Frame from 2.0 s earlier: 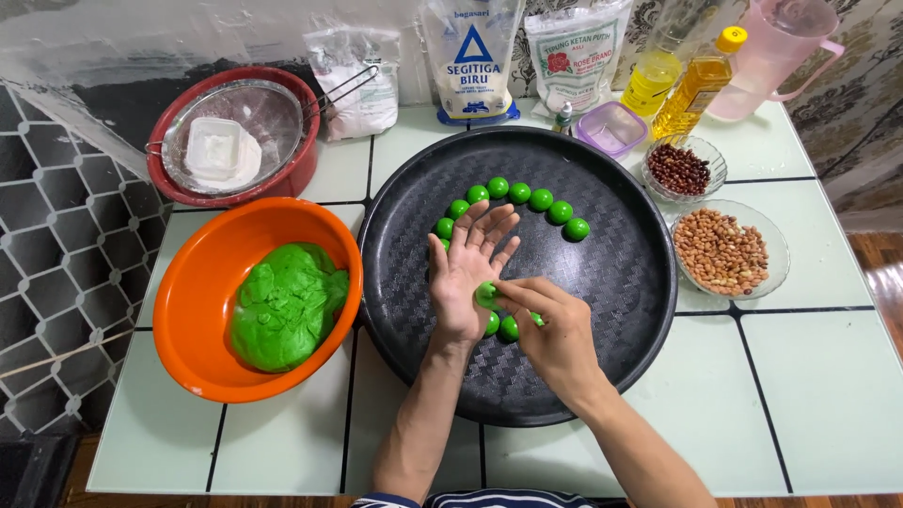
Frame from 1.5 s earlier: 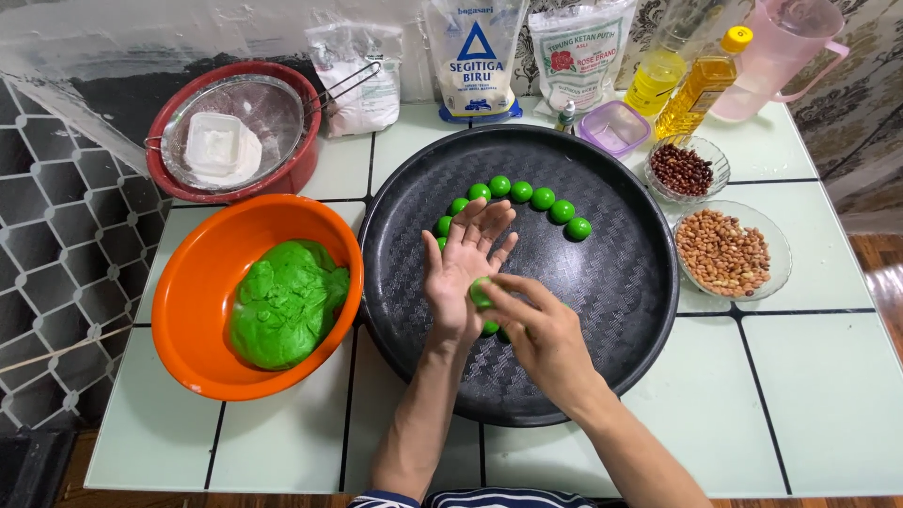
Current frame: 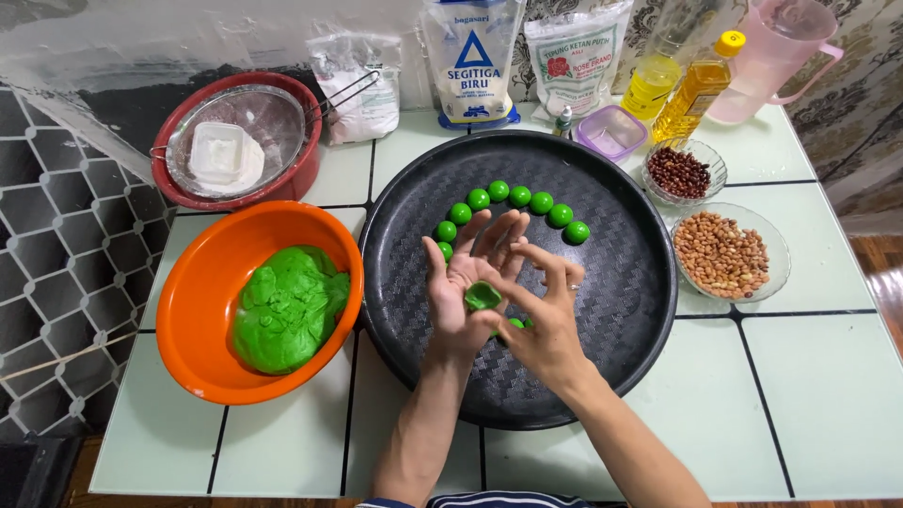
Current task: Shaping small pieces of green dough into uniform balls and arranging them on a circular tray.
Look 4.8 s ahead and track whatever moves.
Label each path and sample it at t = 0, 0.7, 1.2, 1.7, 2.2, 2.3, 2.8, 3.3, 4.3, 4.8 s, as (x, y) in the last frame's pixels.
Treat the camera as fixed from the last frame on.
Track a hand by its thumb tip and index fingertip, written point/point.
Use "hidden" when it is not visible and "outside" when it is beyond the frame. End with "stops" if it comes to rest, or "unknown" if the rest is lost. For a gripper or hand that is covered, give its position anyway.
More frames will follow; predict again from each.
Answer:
small green dough ball: (483, 296) (487, 290) (487, 293) (488, 298) (478, 300) (478, 302) (484, 298) (466, 300) stops
left hand: (419, 239)/(486, 210) (431, 236)/(492, 213) (412, 274)/(478, 221) (403, 262)/(464, 211) (409, 256)/(473, 216) (408, 257)/(474, 216) (416, 256)/(490, 215) (411, 242)/(470, 214) (391, 256)/(455, 210) (395, 254)/(466, 210)
right hand: (474, 313)/(484, 265) (486, 301)/(491, 275) (485, 298)/(489, 270) (478, 300)/(478, 276) (473, 311)/(493, 269) (476, 315)/(472, 296) (475, 321)/(471, 295) (469, 323)/(480, 271) (478, 312)/(481, 294) (484, 307)/(490, 287)

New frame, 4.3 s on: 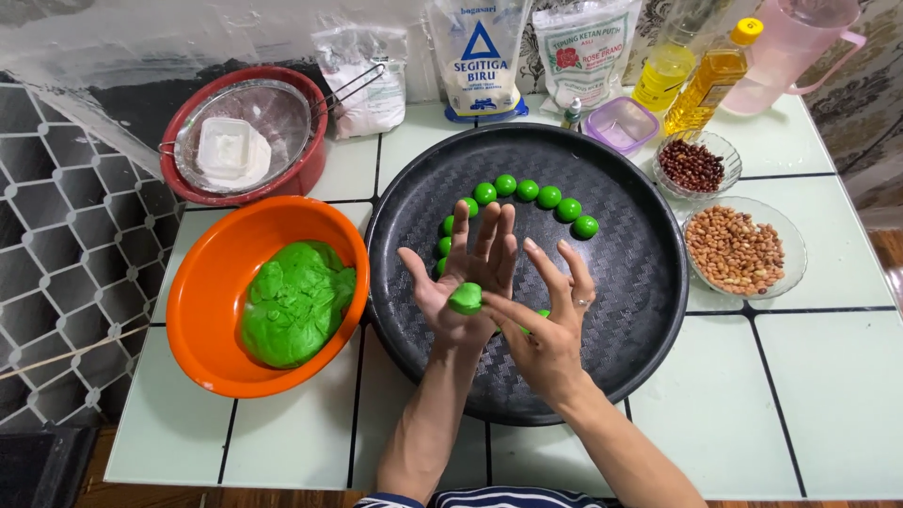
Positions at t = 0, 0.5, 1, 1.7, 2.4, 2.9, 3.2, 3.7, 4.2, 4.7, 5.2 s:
small green dough ball: (467, 298) (472, 296) (484, 297) (483, 298) (487, 298) (473, 297) (458, 294) (471, 300) (478, 296) stops
left hand: (395, 251)/(459, 204) (399, 249)/(470, 204) (416, 249)/(488, 205) (408, 255)/(483, 209) (457, 224)/(526, 227) (416, 222)/(503, 206) (391, 239)/(455, 203) (392, 266)/(473, 214) (405, 251)/(482, 208) (409, 242)/(482, 206) (414, 242)/(493, 209)
right hand: (482, 308)/(485, 290) (488, 302)/(494, 282) (490, 305)/(495, 285) (472, 314)/(479, 276) (481, 319)/(469, 301) (479, 312)/(470, 302) (481, 310)/(493, 295) (472, 305)/(497, 305) (475, 313)/(507, 307) (484, 312)/(495, 297) (489, 306)/(475, 297)

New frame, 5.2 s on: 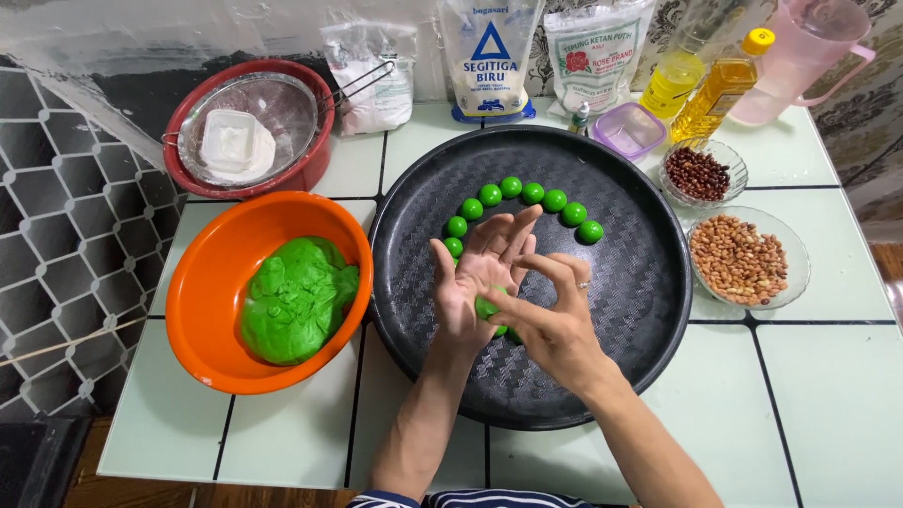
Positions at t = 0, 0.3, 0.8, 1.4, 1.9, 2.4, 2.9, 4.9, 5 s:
small green dough ball: (488, 303) (487, 305) (479, 300) (471, 301) (473, 302) (481, 304) (486, 307) (527, 298) (507, 287)
left hand: (424, 242)/(506, 212) (419, 240)/(499, 211) (414, 240)/(479, 210) (406, 248)/(460, 212) (403, 251)/(457, 212) (393, 279)/(476, 216) (427, 271)/(490, 199) (477, 273)/(537, 225) (442, 256)/(507, 192)
right hand: (499, 309)/(486, 300) (492, 319)/(483, 291) (494, 305)/(484, 294) (493, 315)/(491, 301) (502, 312)/(495, 305) (533, 304)/(522, 266) (471, 297)/(501, 226) (525, 265)/(592, 189) (502, 288)/(560, 210)

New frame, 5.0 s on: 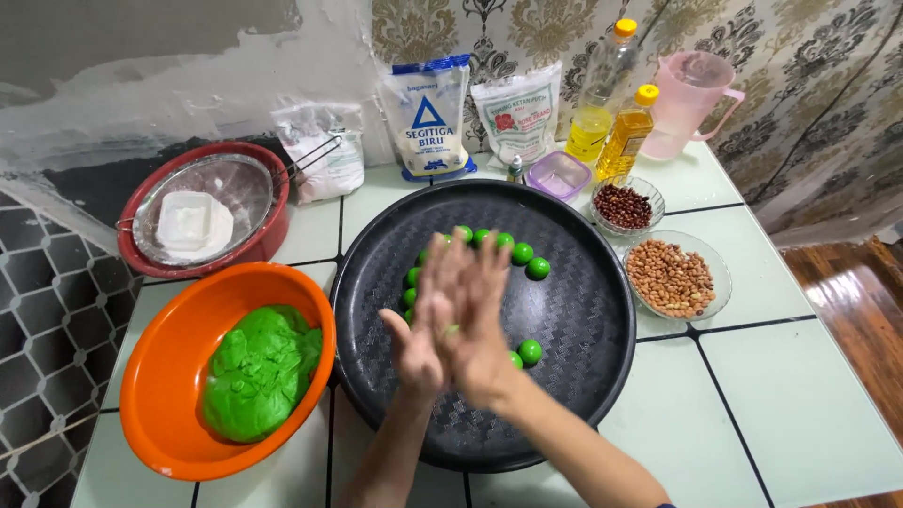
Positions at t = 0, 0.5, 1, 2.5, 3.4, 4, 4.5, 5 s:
small green dough ball: (451, 332) hidden hidden (454, 340) hidden hidden hidden (440, 357)
left hand: (391, 310)/(445, 246) (411, 314)/(457, 256) (403, 325)/(466, 263) (376, 307)/(443, 249) (394, 324)/(470, 277) (386, 314)/(445, 253) (424, 336)/(492, 268) (366, 316)/(434, 255)
right hand: (445, 332)/(485, 257) (434, 352)/(431, 276) (464, 325)/(489, 251) (417, 371)/(431, 292) (432, 350)/(453, 277) (419, 428)/(408, 344) (419, 360)/(434, 289) (410, 356)/(432, 290)

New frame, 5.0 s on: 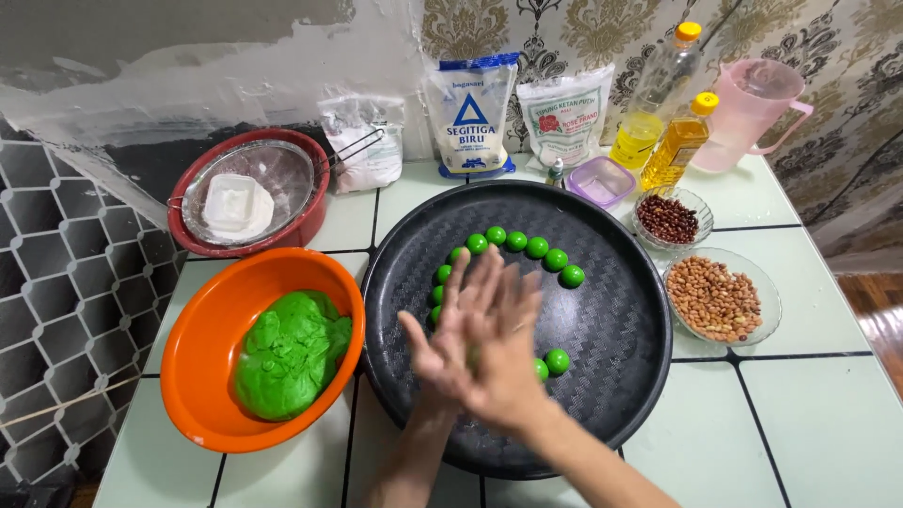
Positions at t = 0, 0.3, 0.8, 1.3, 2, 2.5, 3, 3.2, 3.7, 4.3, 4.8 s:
small green dough ball: (474, 358) (473, 358) (472, 357) hidden hidden (489, 350) (471, 359) (499, 347) (474, 350) (497, 349) (485, 341)
left hand: (403, 311)/(473, 255) (416, 324)/(496, 276) (421, 316)/(478, 253) (446, 340)/(483, 279) (418, 315)/(484, 255) (412, 316)/(491, 273) (409, 310)/(476, 255) (407, 314)/(474, 258) (408, 296)/(466, 239) (392, 307)/(470, 246) (399, 296)/(467, 240)
right hand: (444, 355)/(473, 291) (469, 348)/(494, 279) (439, 378)/(454, 314) (471, 328)/(501, 257) (410, 407)/(416, 341) (449, 350)/(478, 285) (428, 394)/(438, 327) (458, 331)/(493, 273) (421, 386)/(444, 319) (443, 340)/(483, 281) (434, 369)/(464, 295)

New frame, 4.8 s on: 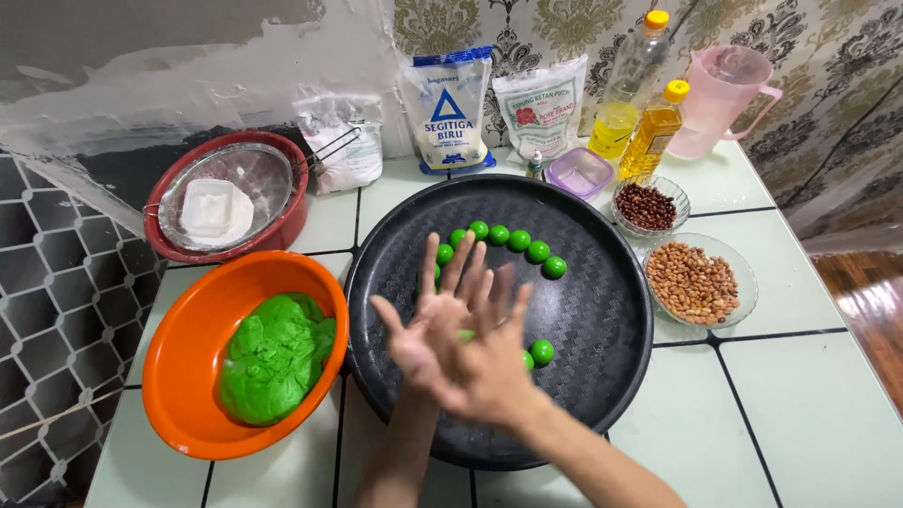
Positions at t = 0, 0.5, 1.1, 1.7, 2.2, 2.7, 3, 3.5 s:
small green dough ball: (466, 337) (470, 338) (474, 340) (474, 340) (475, 340) (449, 353) (458, 342) hidden
left hand: (377, 296)/(444, 238) (475, 276)/(494, 252) (382, 308)/(455, 249) (429, 344)/(434, 296) (394, 303)/(466, 260) (382, 298)/(437, 244) (378, 298)/(443, 241) (425, 346)/(480, 277)
right hand: (416, 368)/(441, 292) (404, 378)/(413, 313) (448, 329)/(480, 261) (420, 357)/(424, 305) (449, 323)/(467, 260) (404, 395)/(403, 330) (411, 362)/(440, 293) (430, 352)/(445, 284)

